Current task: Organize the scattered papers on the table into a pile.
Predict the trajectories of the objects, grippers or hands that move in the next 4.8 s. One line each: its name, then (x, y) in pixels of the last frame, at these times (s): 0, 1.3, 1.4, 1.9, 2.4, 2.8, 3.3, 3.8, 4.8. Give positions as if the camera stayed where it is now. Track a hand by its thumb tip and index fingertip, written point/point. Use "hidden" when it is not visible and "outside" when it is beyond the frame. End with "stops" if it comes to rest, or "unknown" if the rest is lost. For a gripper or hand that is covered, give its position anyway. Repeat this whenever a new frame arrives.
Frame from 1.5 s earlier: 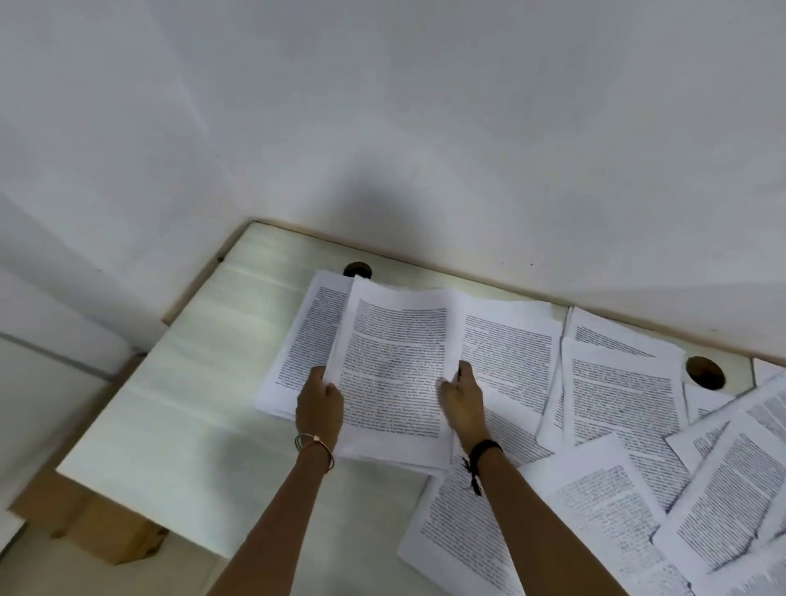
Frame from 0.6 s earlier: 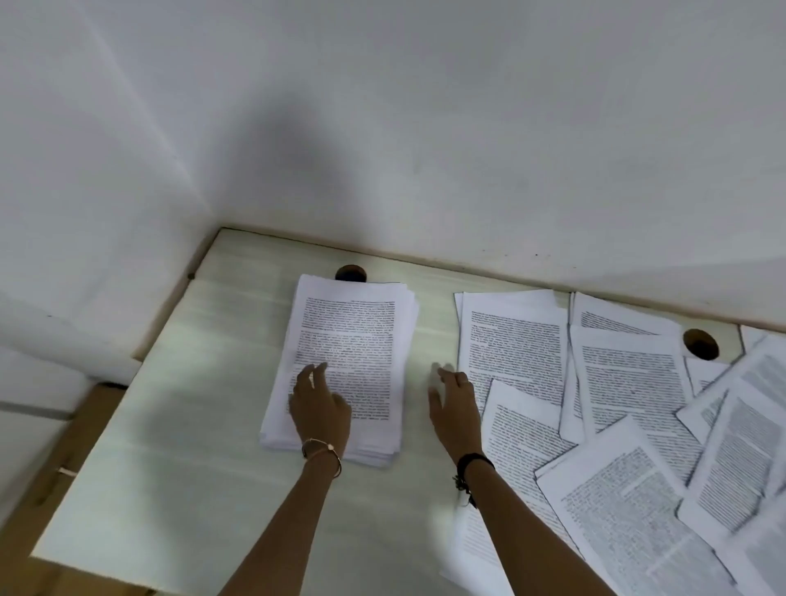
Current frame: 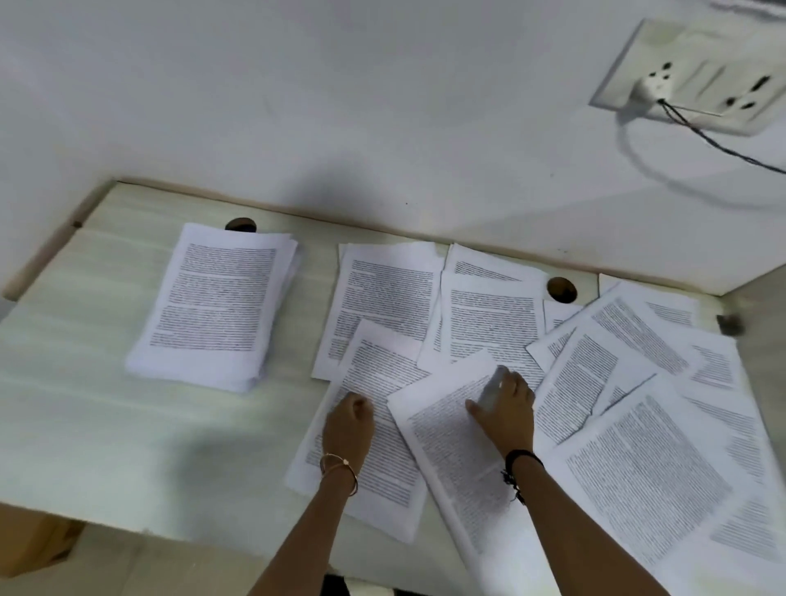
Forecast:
bundle of printed sheets: (464, 455) (339, 383) (339, 356) (380, 310) (375, 296) (376, 281) hidden hidden hidden
bundle of printed sheets: (491, 332) (491, 332) (491, 332) (491, 332) (491, 332) (491, 332) (487, 344) (421, 318) (401, 334)
left hand: (366, 402)/(367, 406) (310, 359)/(311, 346) (314, 328)/(314, 319) (357, 288)/(340, 300) (347, 282)/(344, 286) (344, 268)/(345, 257) (464, 318)/(437, 303) (396, 314)/(392, 309) (397, 362)/(373, 348)
right hand: (465, 404)/(505, 378) (375, 369)/(393, 351) (375, 342)/(397, 329) (410, 318)/(442, 304) (432, 306)/(446, 292) (426, 277)/(425, 269) (518, 354)/(545, 335) (472, 308)/(489, 299) (449, 352)/(452, 335)

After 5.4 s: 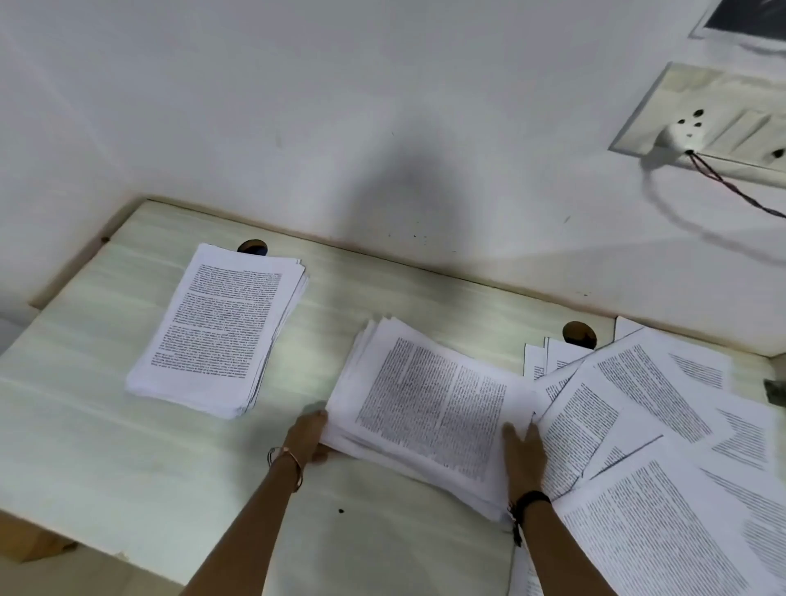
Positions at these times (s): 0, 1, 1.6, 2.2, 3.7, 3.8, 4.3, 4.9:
main pile of printed papers: (217, 326) (217, 326) (217, 326) (217, 326) (316, 333) (337, 337) (374, 345) (374, 345)
bundle of printed sheets: (430, 412) (380, 395) (369, 369) (370, 290) hidden hidden hidden hidden
bundle of printed sheets: (657, 535) (657, 535) (657, 535) (657, 535) (657, 535) (657, 535) (657, 535) (647, 566)
left hand: (326, 408)/(331, 415) (336, 390)/(326, 390) (323, 371)/(317, 343) (321, 325)/(305, 300) (256, 352)/(256, 323) (281, 353)/(279, 324) (355, 390)/(347, 360) (600, 514)/(570, 470)
right hand: (504, 423)/(527, 419) (435, 381)/(442, 361) (398, 367)/(408, 364) (396, 326)/(406, 302) (358, 355)/(359, 349) (381, 364)/(384, 353) (472, 397)/(481, 377) (691, 582)/(735, 591)

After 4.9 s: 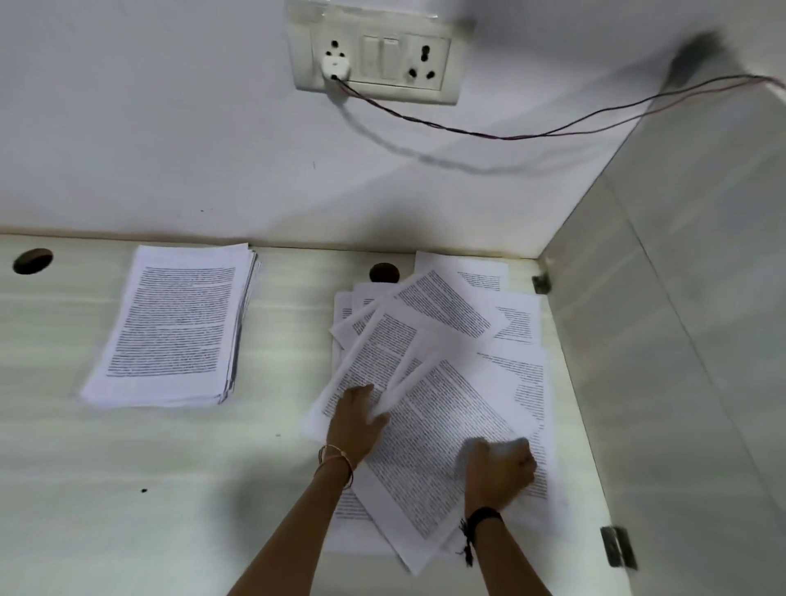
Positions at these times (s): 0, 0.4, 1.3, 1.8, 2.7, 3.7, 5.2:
bundle of printed sheets: (432, 445) (408, 411) (436, 353) (396, 335) (415, 432) (392, 405) (419, 363)
left hand: (391, 415)/(373, 387) (369, 382)/(361, 385) (369, 315)/(355, 304) (369, 310)/(358, 316) (378, 421)/(346, 421) (360, 387)/(334, 377) (319, 327)/(309, 346)
right hand: (475, 448)/(510, 444) (459, 413)/(485, 388) (481, 384)/(480, 395) (416, 339)/(436, 335) (490, 415)/(548, 422) (452, 377)/(465, 354) (501, 404)/(531, 402)

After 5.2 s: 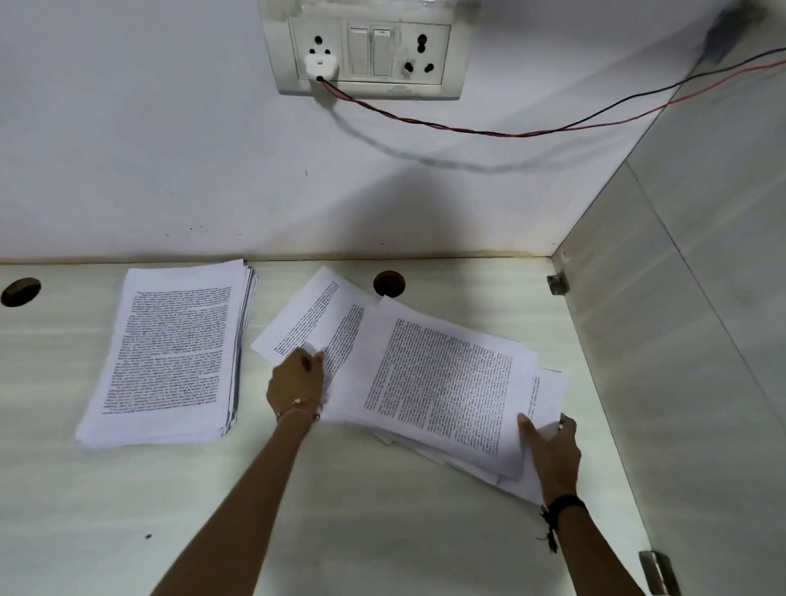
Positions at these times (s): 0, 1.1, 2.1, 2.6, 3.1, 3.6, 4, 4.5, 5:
bundle of printed sheets: (432, 385) (392, 372) (380, 448) (380, 408) (373, 404) (367, 412) (402, 418) (380, 379) (239, 345)
left hand: (323, 349)/(314, 368) (328, 356)/(304, 346) (332, 377)/(321, 378) (331, 366)/(319, 356) (323, 410)/(306, 405) (324, 456)/(310, 443) (327, 427)/(304, 425) (307, 435)/(303, 414) (154, 381)/(163, 376)
right hand: (523, 421)/(554, 416) (462, 401)/(478, 392) (421, 368)/(437, 358) (425, 340)/(441, 324) (433, 418)/(442, 398) (426, 437)/(439, 418) (469, 441)/(470, 415) (451, 387)/(438, 377) (275, 359)/(278, 341)

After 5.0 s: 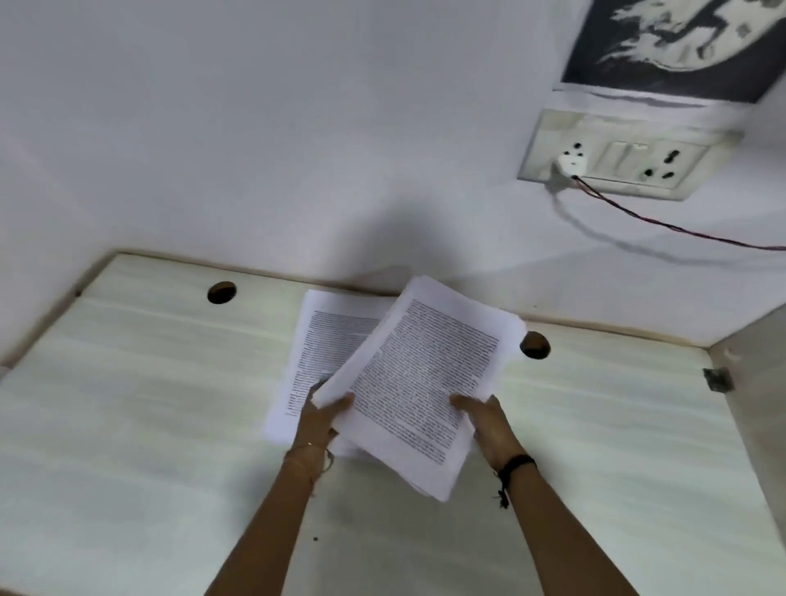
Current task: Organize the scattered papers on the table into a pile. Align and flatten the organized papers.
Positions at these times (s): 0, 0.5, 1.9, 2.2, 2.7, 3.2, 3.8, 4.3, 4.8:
main pile of printed papers: (332, 359) (339, 376) (349, 314) (357, 332) (361, 360) (366, 356) (379, 353) (358, 335) (364, 345)
left hand: (364, 402)/(345, 393) (278, 403)/(272, 387) (303, 325)/(301, 303) (313, 331)/(301, 304) (316, 348)/(296, 315) (329, 354)/(290, 309) (343, 352)/(329, 342) (326, 333)/(310, 317) (332, 349)/(315, 329)
right hand: (449, 400)/(448, 384) (373, 373)/(394, 343) (369, 323)/(379, 302) (382, 343)/(392, 322) (393, 336)/(405, 322) (425, 287)/(438, 288) (404, 349)/(419, 339) (389, 338)/(406, 314) (389, 344)/(406, 332)

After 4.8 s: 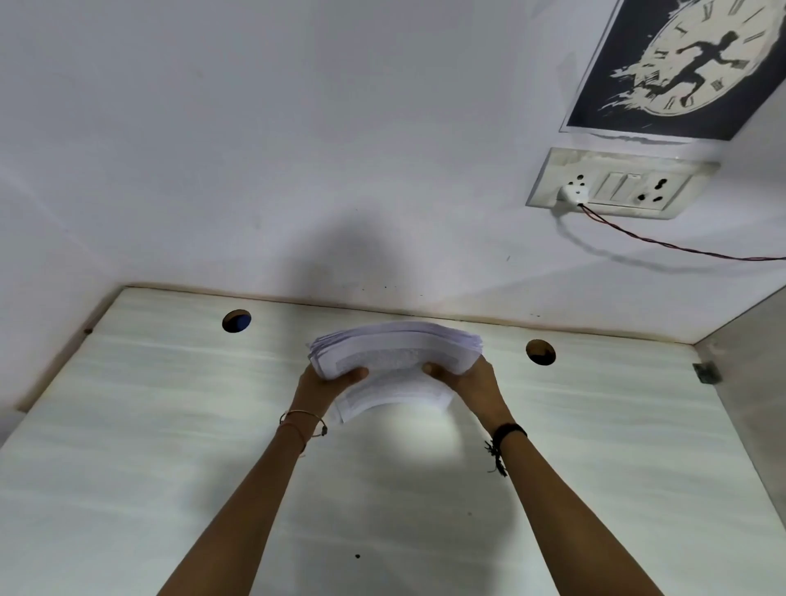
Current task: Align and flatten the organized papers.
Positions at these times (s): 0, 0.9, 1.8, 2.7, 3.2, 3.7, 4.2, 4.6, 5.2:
main pile of printed papers: (394, 366) (400, 362) (398, 319) (393, 377) (391, 378) (393, 378) (388, 381) (387, 346) (389, 323)
left hand: (372, 374)/(349, 354) (402, 333)/(375, 336) (348, 325)/(340, 340) (348, 382)/(331, 376) (336, 380)/(321, 369) (333, 377)/(323, 364) (330, 371)/(323, 355) (366, 331)/(353, 340) (355, 328)/(350, 319)
right hand: (424, 365)/(438, 353) (431, 355)/(445, 353) (448, 334)/(453, 321) (443, 379)/(445, 359) (443, 382)/(446, 361) (447, 383)/(452, 363) (436, 383)/(461, 398) (404, 303)/(421, 297) (418, 329)/(427, 321)

